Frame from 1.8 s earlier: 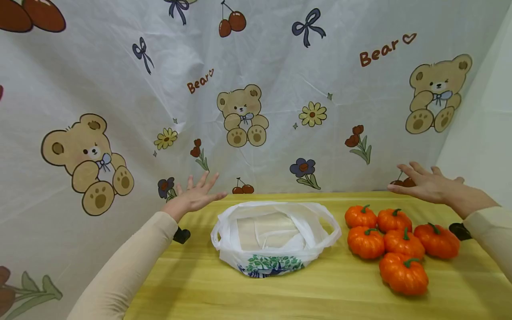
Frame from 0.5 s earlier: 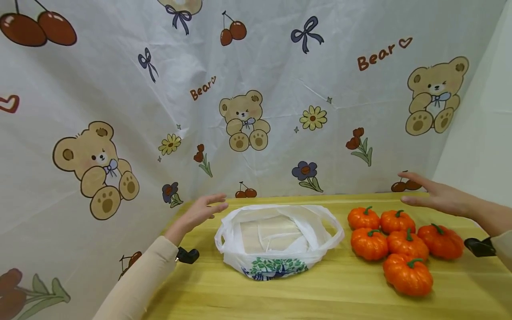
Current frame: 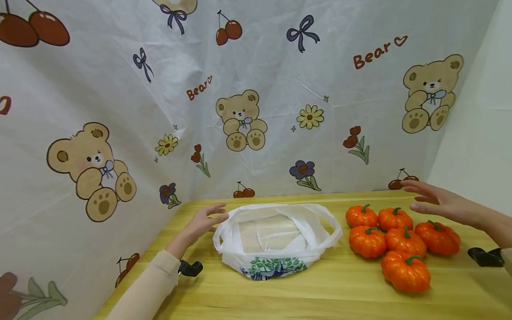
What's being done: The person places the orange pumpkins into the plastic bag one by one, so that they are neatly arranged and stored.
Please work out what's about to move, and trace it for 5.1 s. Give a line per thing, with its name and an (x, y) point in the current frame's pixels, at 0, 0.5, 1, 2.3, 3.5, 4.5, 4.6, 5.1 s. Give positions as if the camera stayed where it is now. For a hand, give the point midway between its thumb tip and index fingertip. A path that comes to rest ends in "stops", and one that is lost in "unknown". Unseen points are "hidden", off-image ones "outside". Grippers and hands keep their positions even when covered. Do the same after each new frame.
small orange pumpkin: (438, 238) (438, 238) (438, 238) (439, 220) (375, 187) (326, 191) (322, 191) (294, 198)
left hand: (230, 211) (232, 220) stops
right hand: (413, 194) (426, 207) (431, 222) (441, 218) (380, 186) (329, 191) (325, 192) (297, 199)

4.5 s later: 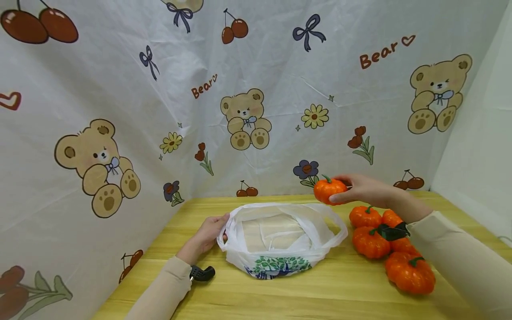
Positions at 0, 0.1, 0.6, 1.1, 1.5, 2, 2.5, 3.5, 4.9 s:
small orange pumpkin: (330, 191) (326, 191) (298, 198) (274, 207) (261, 211) (252, 221) (249, 223) stops
right hand: (334, 191) (329, 192) (301, 198) (276, 209) (264, 214) (255, 224) (250, 225) (251, 224) (259, 222)

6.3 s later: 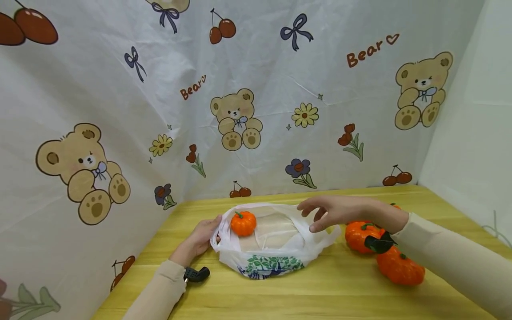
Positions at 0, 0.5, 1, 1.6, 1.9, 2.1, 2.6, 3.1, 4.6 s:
small orange pumpkin: (401, 266) (401, 266) (401, 266) (401, 266) (401, 266) (401, 266) (397, 270) (398, 271) (344, 210)
right hand: (307, 220) (337, 220) (374, 226) (398, 241) (401, 247) (403, 252) (401, 263) (399, 265) (345, 204)

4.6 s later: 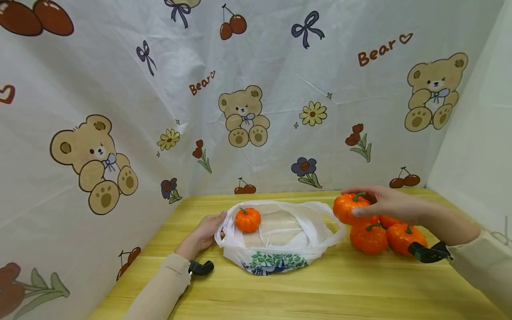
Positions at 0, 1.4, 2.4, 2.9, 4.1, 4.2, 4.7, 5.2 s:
small orange pumpkin: (353, 209) (301, 199) (278, 212) (273, 218) stops
right hand: (352, 204) (298, 196) (274, 210) (270, 216) (272, 213) stops

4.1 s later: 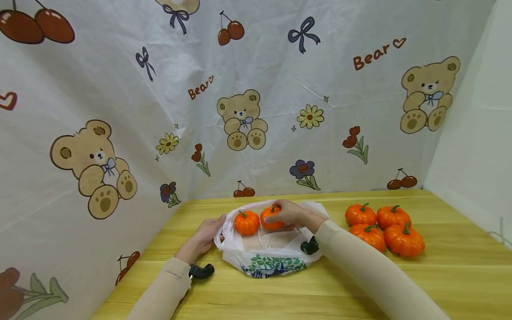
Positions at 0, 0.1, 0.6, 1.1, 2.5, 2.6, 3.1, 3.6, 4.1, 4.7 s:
right hand: (271, 215) (271, 215) (271, 214) (272, 214) (289, 222) (291, 223) (301, 223) (318, 221) (339, 217) (377, 210)

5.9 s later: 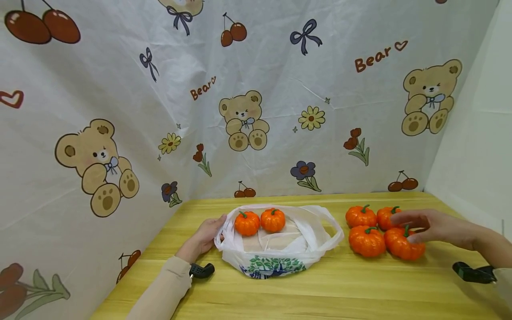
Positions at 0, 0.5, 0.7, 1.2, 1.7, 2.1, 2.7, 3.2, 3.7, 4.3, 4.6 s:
small orange pumpkin: (406, 244) (407, 246) (408, 246) (407, 246) (410, 241) (405, 232) (387, 219) (363, 209) (336, 205) (309, 207) (300, 209)

